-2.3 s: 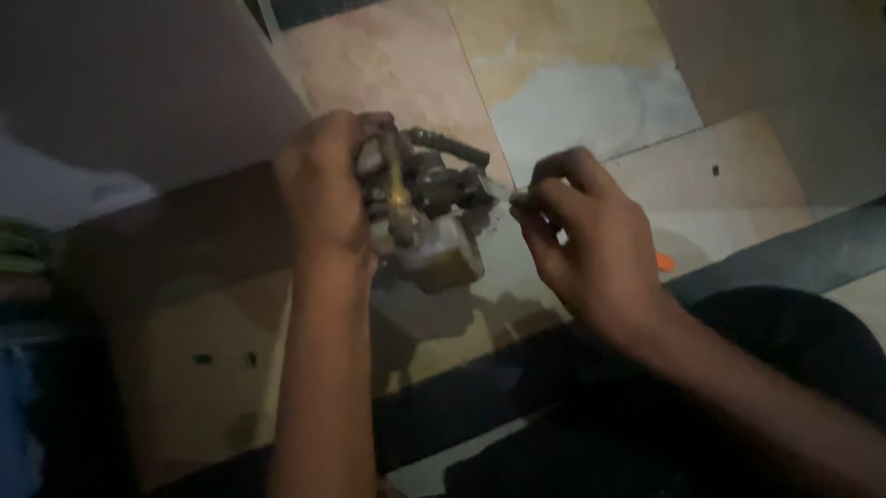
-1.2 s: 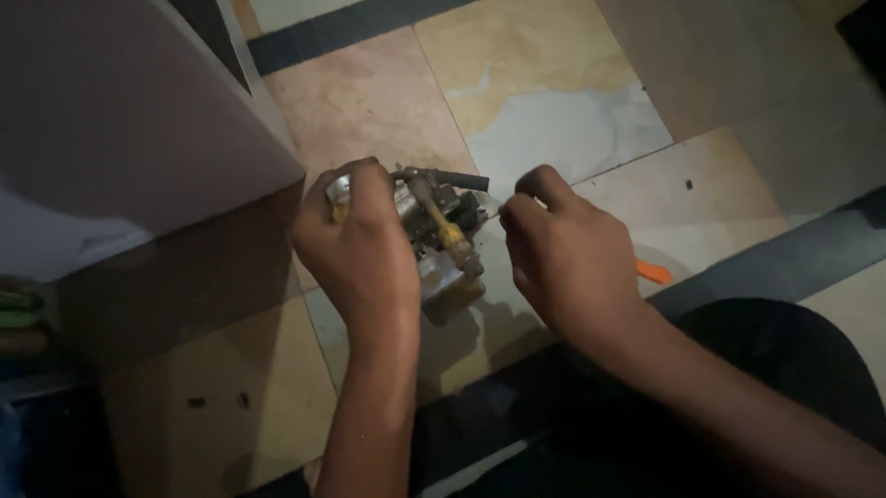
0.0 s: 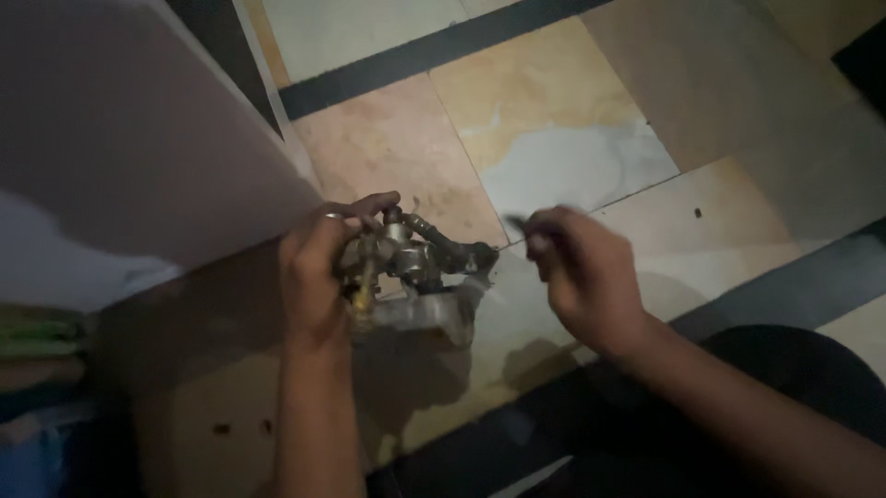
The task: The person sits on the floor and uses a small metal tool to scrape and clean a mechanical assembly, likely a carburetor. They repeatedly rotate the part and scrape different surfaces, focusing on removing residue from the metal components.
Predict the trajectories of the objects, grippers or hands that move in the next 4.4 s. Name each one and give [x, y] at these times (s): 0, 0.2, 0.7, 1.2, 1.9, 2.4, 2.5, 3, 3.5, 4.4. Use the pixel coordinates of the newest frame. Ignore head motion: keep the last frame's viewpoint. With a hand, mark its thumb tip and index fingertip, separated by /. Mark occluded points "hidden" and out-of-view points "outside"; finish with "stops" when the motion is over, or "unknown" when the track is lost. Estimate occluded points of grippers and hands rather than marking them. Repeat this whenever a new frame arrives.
metal carburetor assembly: [408, 274] [409, 266] [411, 272] [406, 282] [409, 283] [413, 285] [407, 279] [402, 274] [419, 289] [406, 253]
small knife with orange handle: [522, 225] [500, 264] [500, 263] [484, 283] [492, 275] [509, 266] [505, 225] [498, 261] [531, 201] [508, 229]
left hand: [343, 216]/[374, 219] [342, 213]/[370, 214] [342, 223]/[370, 226] [340, 229]/[370, 228] [314, 250]/[349, 236] [326, 251]/[354, 237] [329, 251]/[356, 240] [314, 239]/[348, 229] [356, 224]/[383, 232] [360, 215]/[302, 166]
right hand: [539, 239]/[531, 230] [520, 281]/[505, 261] [521, 290]/[501, 272] [503, 283]/[498, 282] [504, 285]/[507, 276] [511, 269]/[516, 261] [510, 243]/[521, 241] [508, 268]/[525, 261] [547, 203]/[536, 217] [523, 241]/[502, 218]

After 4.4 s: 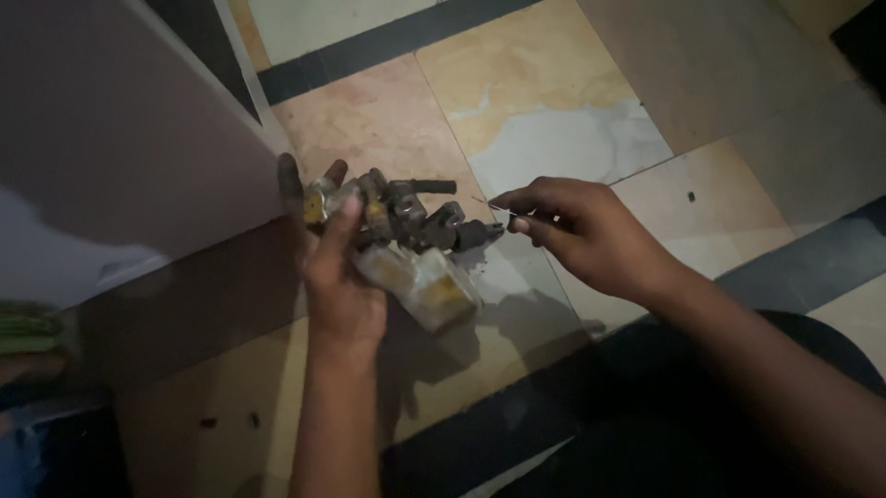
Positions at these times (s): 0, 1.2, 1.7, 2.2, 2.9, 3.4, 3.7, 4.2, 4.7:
metal carburetor assembly: [399, 238] [425, 218] [432, 219] [422, 212] [426, 213] [417, 214] [417, 211] [420, 214] [423, 214]
small knife with orange handle: [501, 213] [514, 242] [490, 262] [485, 257] [480, 246] [506, 240] [505, 249] [500, 254] [473, 272]
left hand: [352, 198]/[290, 151] [445, 199]/[370, 100] [462, 199]/[397, 102] [442, 200]/[385, 121] [452, 199]/[403, 112] [441, 198]/[392, 112] [442, 198]/[395, 106] [444, 201]/[396, 115] [453, 200]/[405, 118]
right hand: [516, 225]/[495, 203] [518, 250]/[503, 241] [509, 266]/[488, 256] [502, 269]/[491, 267] [521, 259]/[492, 248] [509, 243]/[497, 238] [514, 254]/[495, 245] [505, 258]/[502, 262] [497, 273]/[476, 269]

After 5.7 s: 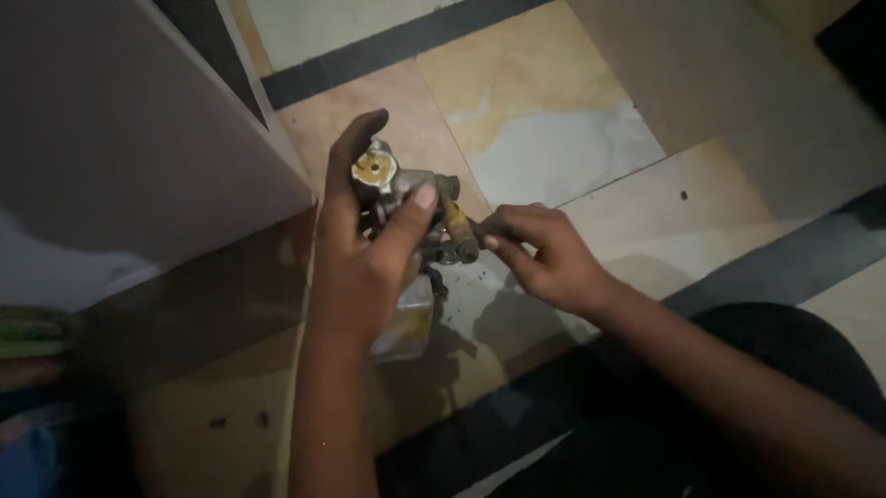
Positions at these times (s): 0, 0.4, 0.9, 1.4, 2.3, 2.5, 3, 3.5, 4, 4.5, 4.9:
small knife with orange handle: [480, 231] [538, 242] [533, 245] [533, 243] [528, 245] [531, 242] [531, 245] [533, 241] [532, 245] [523, 246] [524, 246]
left hand: [422, 194]/[386, 116] [435, 198]/[390, 121] [430, 203]/[386, 124] [432, 198]/[389, 118] [427, 191]/[383, 111] [425, 201]/[383, 123] [434, 202]/[391, 120] [444, 204]/[395, 118] [452, 209]/[401, 123] [439, 214]/[393, 123] [445, 207]/[400, 120]
right hand: [488, 240]/[484, 241] [492, 254]/[497, 250] [487, 267]/[501, 258] [488, 261]/[504, 248] [486, 265]/[511, 262] [489, 254]/[503, 257] [490, 263]/[498, 254] [482, 260]/[505, 251] [478, 263]/[502, 258] [490, 269]/[496, 257] [487, 263]/[483, 256]

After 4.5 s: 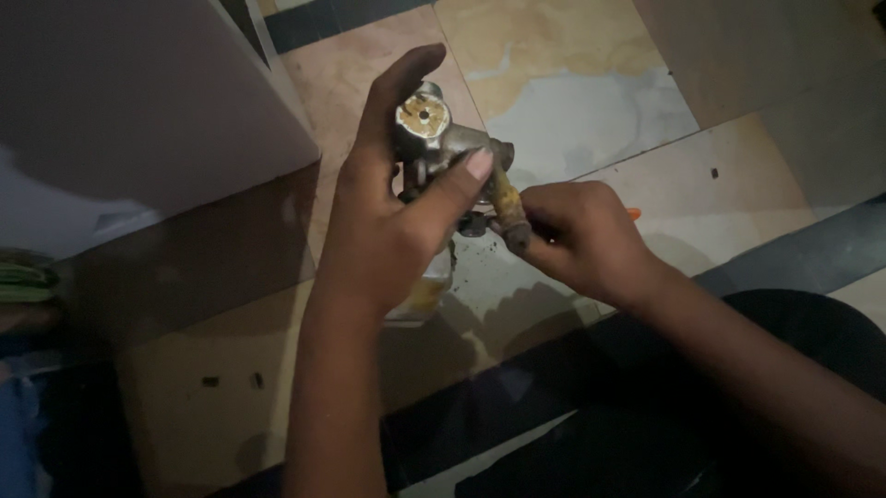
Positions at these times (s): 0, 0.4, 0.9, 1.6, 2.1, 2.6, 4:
metal carburetor assembly: [448, 166] [451, 163] [443, 162] [421, 155] [407, 157] [440, 155] [459, 153]
small knife with orange handle: [554, 214] [555, 215] [529, 216] [510, 194] [558, 208] [564, 228] [510, 225]
left hand: [480, 167]/[434, 56] [488, 160]/[442, 51] [481, 156]/[441, 58] [451, 141]/[409, 34] [433, 128]/[386, 36] [475, 114]/[411, 41] [494, 121]/[434, 43]
right hand: [515, 238]/[522, 225] [513, 231]/[508, 223] [512, 226]/[521, 228] [518, 206]/[522, 207] [545, 233]/[511, 201] [517, 246]/[507, 226] [520, 244]/[532, 227]

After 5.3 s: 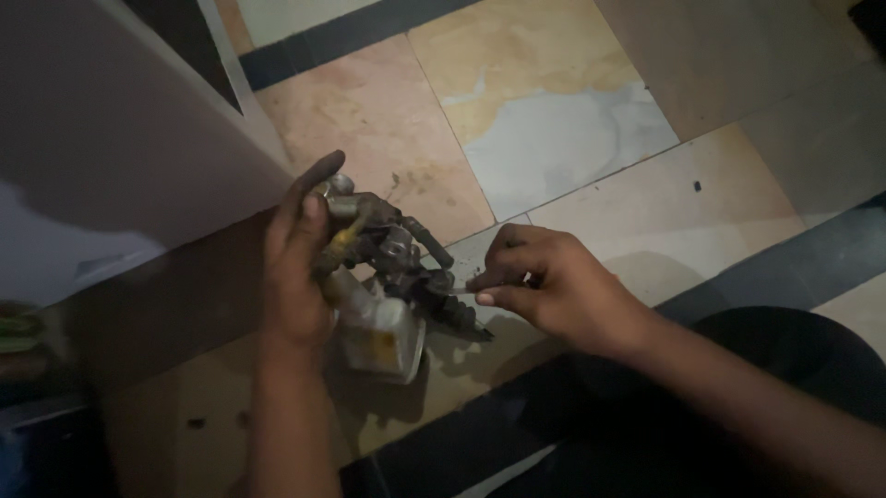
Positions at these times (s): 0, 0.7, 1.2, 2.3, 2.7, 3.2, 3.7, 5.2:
metal carburetor assembly: [381, 274] [373, 264] [369, 258] [395, 265] [362, 265] [367, 294] [361, 290] [423, 271]
small knife with orange handle: [468, 290] [464, 288] [468, 268] [545, 173] [544, 173] [540, 174] [529, 186] [570, 262]
left hand: [311, 190]/[339, 160] [271, 229]/[310, 177] [266, 218]/[303, 174] [376, 216]/[359, 219] [331, 205]/[308, 200] [285, 204]/[287, 192] [291, 200]/[298, 193] [340, 185]/[367, 205]
right hand: [480, 301]/[476, 291] [480, 303]/[474, 286] [486, 277]/[489, 265] [553, 187]/[563, 190] [551, 187]/[561, 190] [547, 190]/[555, 191] [536, 199]/[543, 196] [517, 272]/[511, 250]

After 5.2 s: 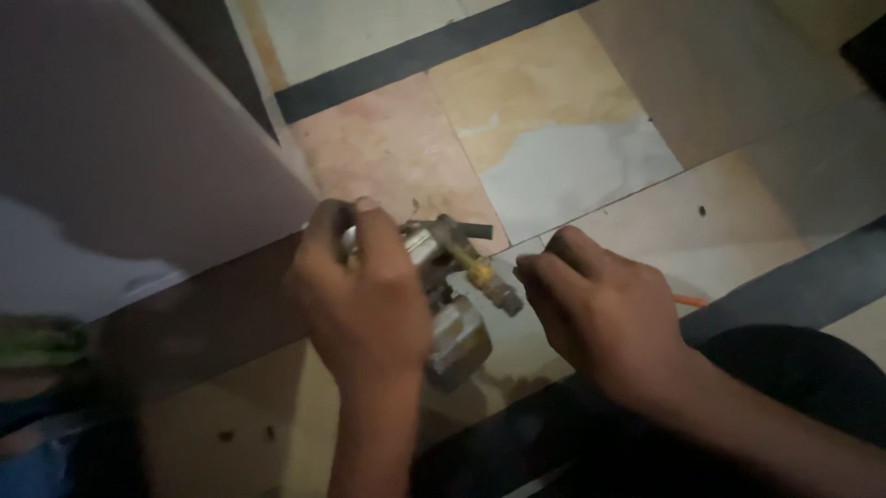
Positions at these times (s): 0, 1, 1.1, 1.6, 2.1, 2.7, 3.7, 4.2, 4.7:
metal carburetor assembly: [440, 288] [470, 288] [473, 279] [478, 282] [472, 287] [462, 291] [474, 284] [467, 287] [464, 290]
small knife with orange handle: [581, 279] [594, 271] [586, 276] [580, 274] [568, 282] [596, 274] [573, 281] [573, 277] [561, 286]
left hand: [363, 206]/[386, 224] [361, 170]/[387, 204] [375, 182]/[406, 239] [386, 176]/[411, 239] [387, 175]/[410, 229] [354, 193]/[388, 208] [382, 181]/[409, 220] [376, 191]/[396, 220] [376, 197]/[400, 228]
right hand: [529, 288]/[524, 267] [539, 281]/[530, 250] [527, 315]/[519, 277] [525, 312]/[518, 279] [523, 317]/[511, 287] [547, 292]/[530, 260] [518, 317]/[517, 291] [528, 318]/[514, 274] [519, 319]/[509, 284]

